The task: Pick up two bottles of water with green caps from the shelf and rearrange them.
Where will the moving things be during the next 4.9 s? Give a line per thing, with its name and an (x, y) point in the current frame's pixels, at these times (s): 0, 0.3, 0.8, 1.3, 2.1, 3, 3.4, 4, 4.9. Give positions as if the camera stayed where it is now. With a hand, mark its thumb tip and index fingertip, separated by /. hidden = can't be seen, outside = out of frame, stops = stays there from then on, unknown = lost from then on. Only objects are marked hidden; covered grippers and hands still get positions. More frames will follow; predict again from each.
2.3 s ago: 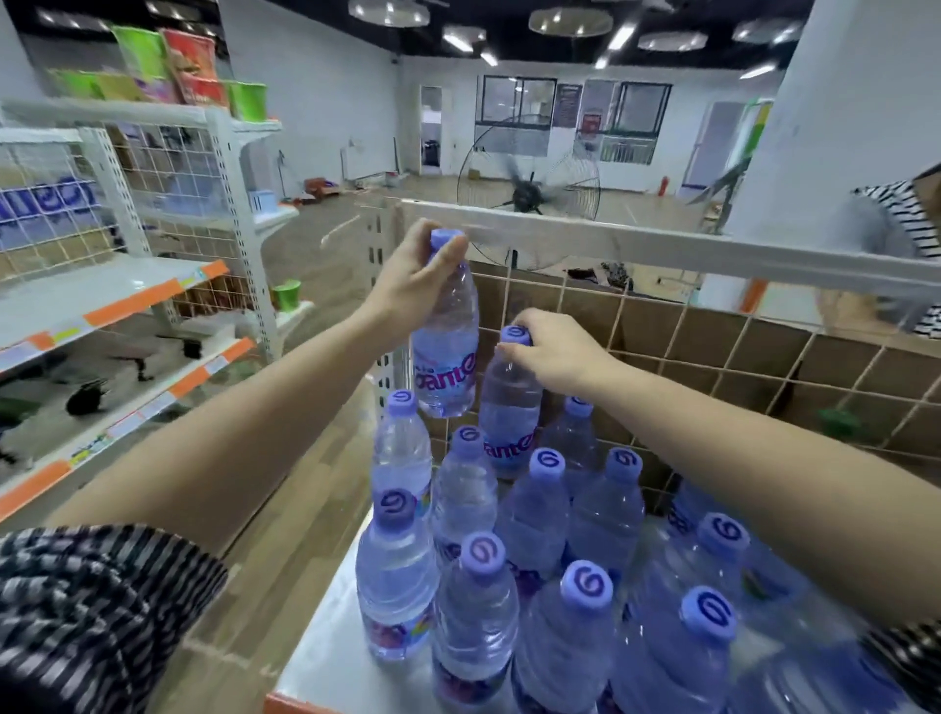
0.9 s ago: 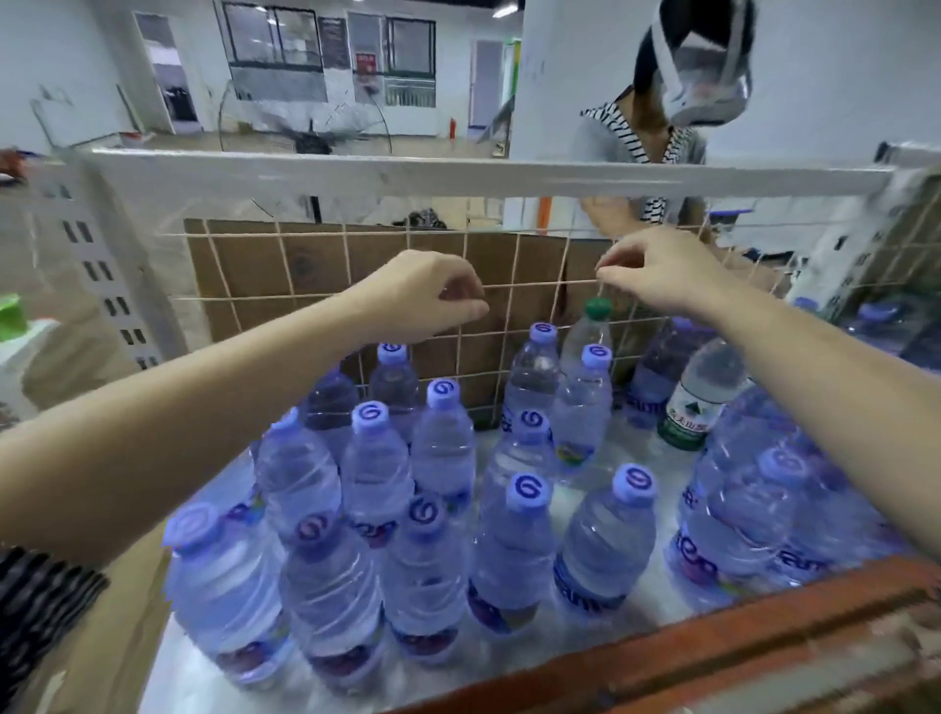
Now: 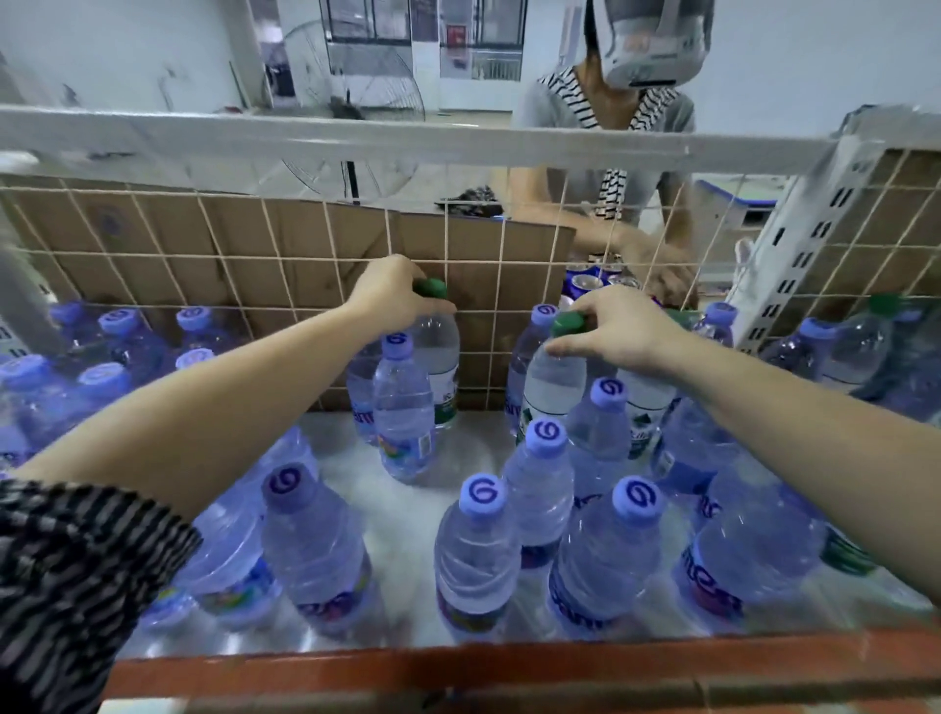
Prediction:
green-capped water bottle: (432, 361) (458, 298) (373, 234) outside outside outside outside outside outside
green-capped water bottle: (553, 386) (547, 320) (557, 199) hidden outside outside outside outside outside
left hand: (457, 307)/(428, 309) (475, 219)/(452, 232) outside (380, 484)/(368, 533) outside outside outside outside outside
right hand: (542, 349)/(565, 344) (537, 232)/(553, 244) outside (720, 424)/(695, 528) outside outside outside outside outside

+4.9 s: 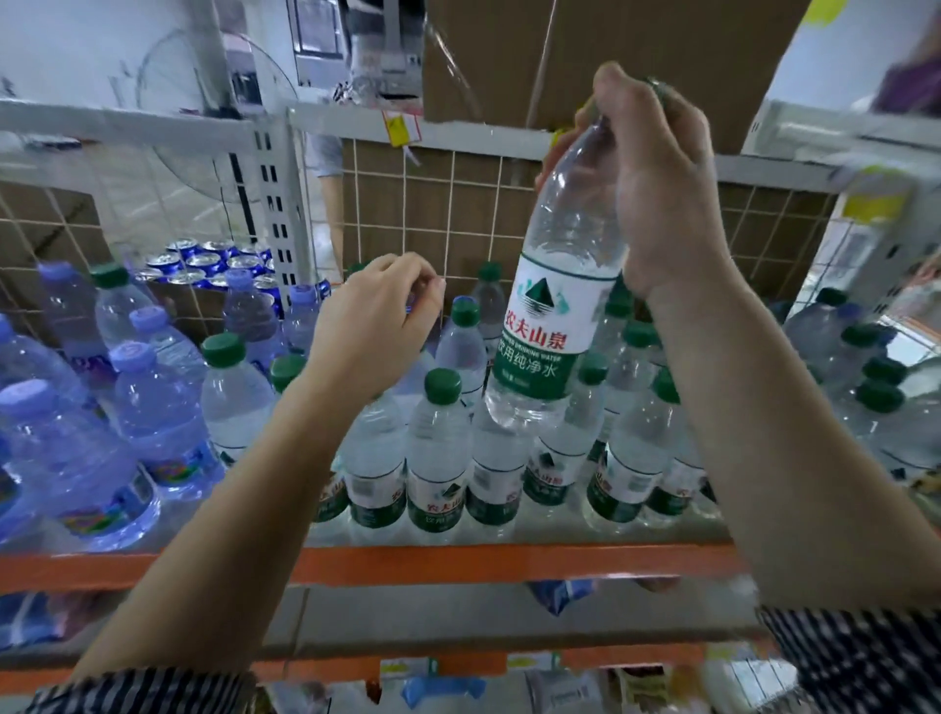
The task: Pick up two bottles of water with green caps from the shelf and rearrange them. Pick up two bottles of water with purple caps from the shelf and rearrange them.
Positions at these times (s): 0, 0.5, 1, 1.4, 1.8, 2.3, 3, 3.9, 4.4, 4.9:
green-capped water bottle: (559, 280) (530, 239) (506, 348) (513, 365) (511, 368) (511, 368) (511, 368) hidden hidden hidden
purple-capped water bottle: (407, 332) (407, 332) (407, 332) (407, 332) (407, 332) (407, 332) (416, 316) (603, 206) (603, 573) outside
purple-capped water bottle: (464, 309) (464, 309) (464, 309) (464, 309) (464, 309) (463, 314) (472, 269) (729, 210) (730, 534) outside
left hand: (435, 273)/(430, 282) (437, 291)/(435, 297) (430, 315)/(429, 311) (430, 320)/(432, 316) (436, 271)/(433, 274) (421, 281)/(417, 307) (426, 312)/(400, 303) (681, 34)/(671, 67) (647, 406)/(611, 439) outside
right hand: (593, 85)/(584, 130) (531, 106)/(530, 133) (483, 315)/(508, 322) (489, 349)/(501, 338) (484, 263)/(476, 267) (465, 317)/(461, 313) (463, 209)/(481, 222) outside/(790, 41) (766, 346)/(720, 381) (276, 698)/(282, 708)

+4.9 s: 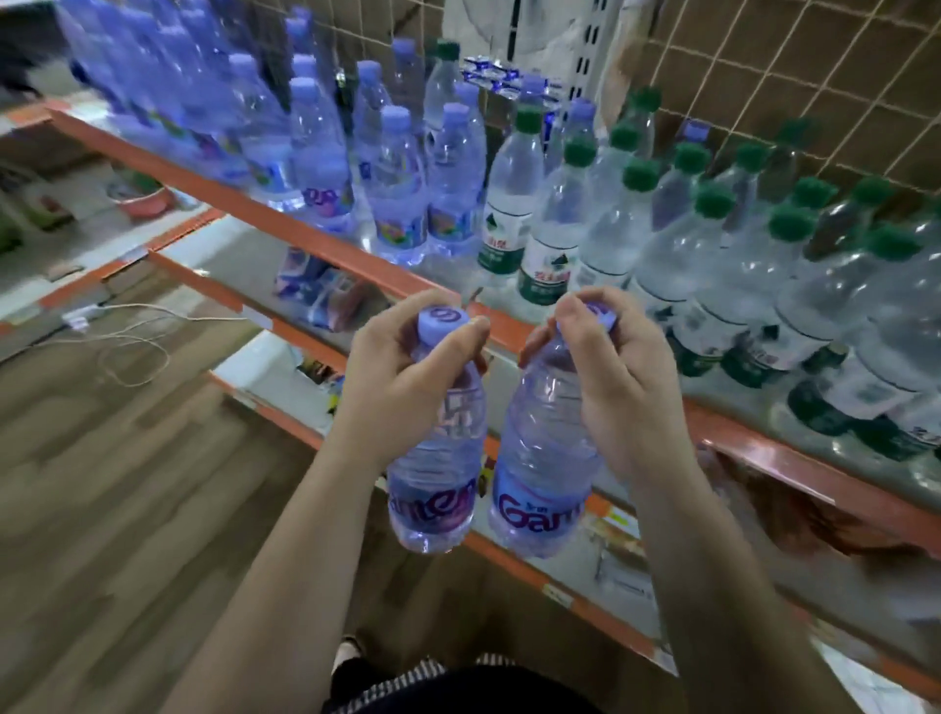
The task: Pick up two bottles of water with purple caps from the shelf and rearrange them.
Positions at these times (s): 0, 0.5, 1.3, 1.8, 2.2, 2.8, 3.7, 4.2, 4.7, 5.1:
purple-capped water bottle: (438, 439) (222, 369) (180, 167) (191, 103) (225, 101) (278, 99) (238, 33) stops
purple-capped water bottle: (550, 439) (295, 352) (235, 162) (167, 125) (160, 120) (169, 113) (159, 62) (193, 83) (191, 76) hidden
left hand: (479, 316)/(465, 351) (260, 271)/(247, 302) (173, 80)/(177, 113) (196, 42)/(193, 57) (232, 35)/(229, 50) (288, 43)/(279, 53) (179, 146)/(181, 146) (189, 167)/(192, 169) (171, 70)/(190, 84) outside
right hand: (561, 298)/(546, 323) (305, 243)/(317, 267) (246, 90)/(251, 114) (193, 61)/(207, 86) (189, 59)/(201, 83) (196, 52)/(212, 77) (178, 12)/(199, 27) (213, 38)/(232, 48) (192, 5)/outside outside

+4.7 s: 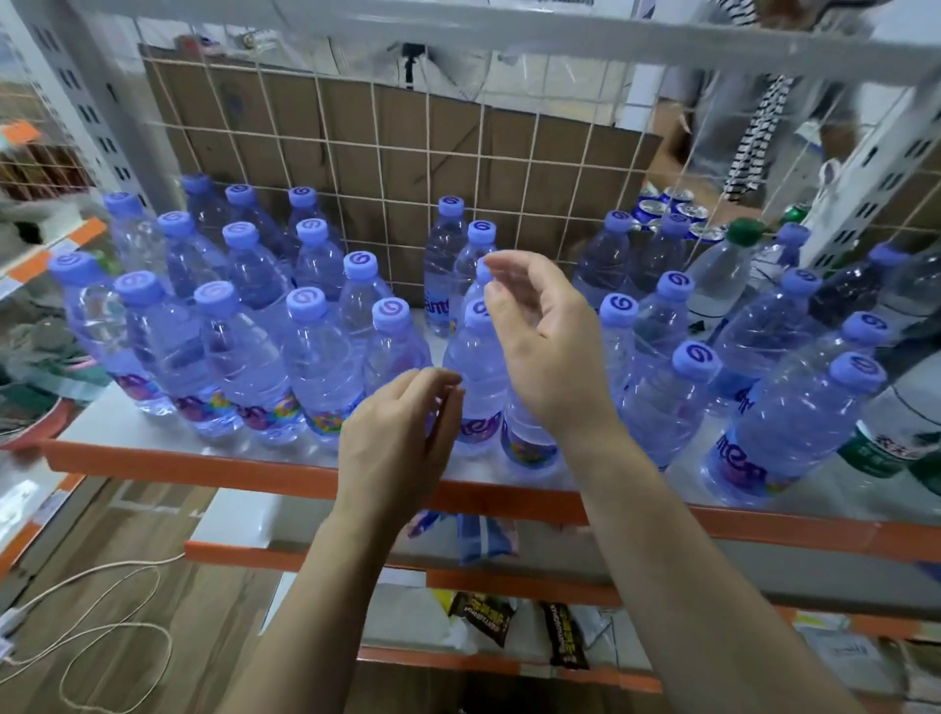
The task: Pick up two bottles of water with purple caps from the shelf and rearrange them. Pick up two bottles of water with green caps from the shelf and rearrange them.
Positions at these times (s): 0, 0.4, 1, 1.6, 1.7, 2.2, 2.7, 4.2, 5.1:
green-capped water bottle: (718, 283) (720, 288) (723, 296) (716, 289) (728, 267) (877, 184) outside outside outside
green-capped water bottle: (926, 297) (926, 297) (926, 297) (926, 297) (926, 297) (926, 297) (926, 297) outside outside
left hand: (456, 386)/(456, 385) (623, 273)/(625, 266) (789, 222)/(751, 194) (765, 220)/(733, 234) (775, 188)/(746, 204) outside/(923, 88) outside outside outside
right hand: (495, 286)/(487, 261) (709, 252)/(694, 236) (925, 240)/(901, 250) outside outside outside outside outside outside

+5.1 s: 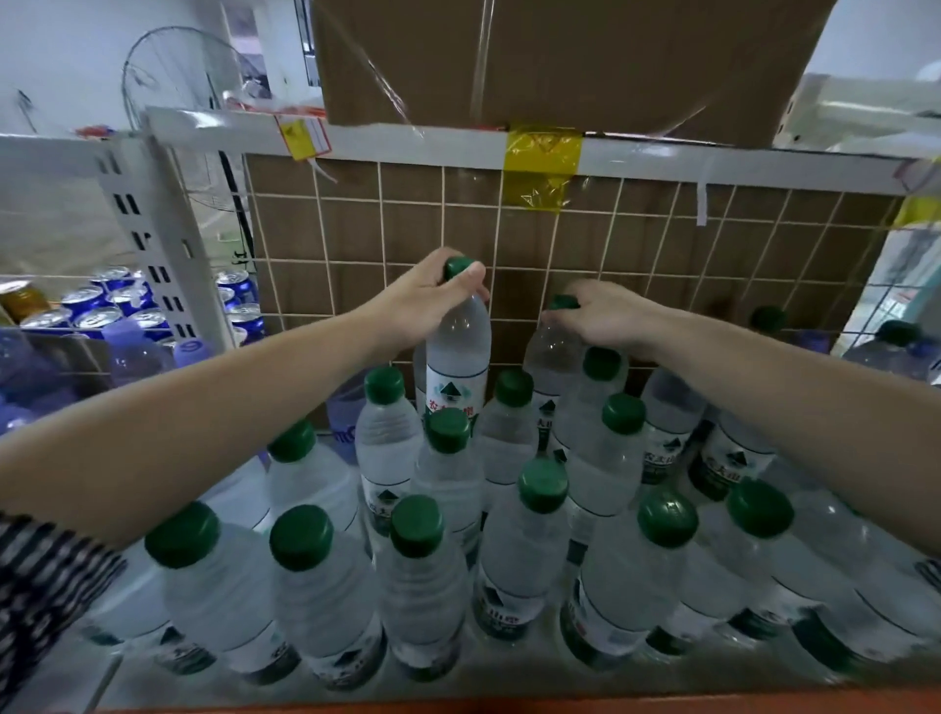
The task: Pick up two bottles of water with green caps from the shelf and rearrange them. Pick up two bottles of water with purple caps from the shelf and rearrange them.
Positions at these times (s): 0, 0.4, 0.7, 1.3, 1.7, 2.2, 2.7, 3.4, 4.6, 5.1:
green-capped water bottle: (457, 346) (469, 381) (470, 380) hidden hidden hidden hidden hidden hidden hidden
purple-capped water bottle: (223, 415) (223, 415) (223, 415) (223, 415) (218, 413) (114, 331) outside outside outside hidden
purple-capped water bottle: (350, 412) (350, 412) (350, 412) (350, 412) (345, 393) (225, 313) outside outside outside outside
left hand: (483, 266)/(485, 281) (492, 348)/(490, 347) (425, 270)/(429, 268) (225, 327)/(225, 322) (233, 351)/(225, 358) (79, 213)/(92, 238) outside outside outside outside
right hand: (537, 310)/(557, 317) (526, 327)/(547, 326) (473, 253)/(470, 254) (299, 313)/(326, 314) (328, 356)/(349, 339) (196, 237)/(233, 241) outside outside outside outside

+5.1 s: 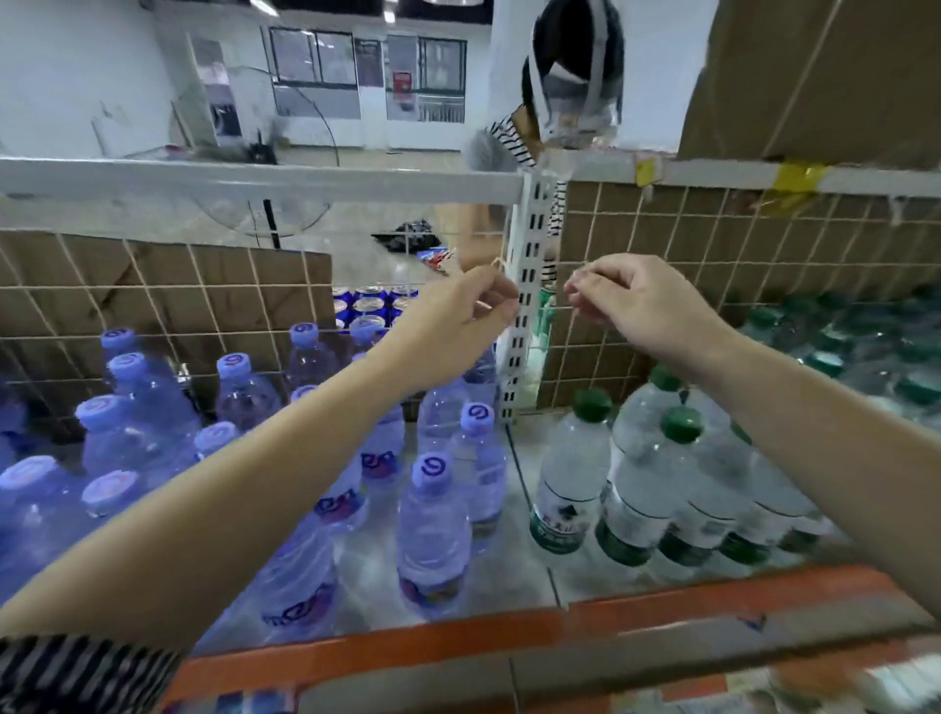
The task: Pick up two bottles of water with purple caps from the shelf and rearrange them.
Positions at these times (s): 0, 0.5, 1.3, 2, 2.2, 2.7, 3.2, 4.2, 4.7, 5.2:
purple-capped water bottle: hidden hidden hidden (894, 346) (894, 346) (894, 348) (931, 303) outside outside outside
left hand: (512, 300)/(517, 296) (862, 324)/(847, 321) outside outside (925, 269)/(884, 284) (894, 324)/(865, 323) (932, 260)/(892, 267) outside outside outside
right hand: (571, 272)/(560, 295) (925, 294)/(898, 308) outside outside outside (936, 302)/outside outside outside outside outside

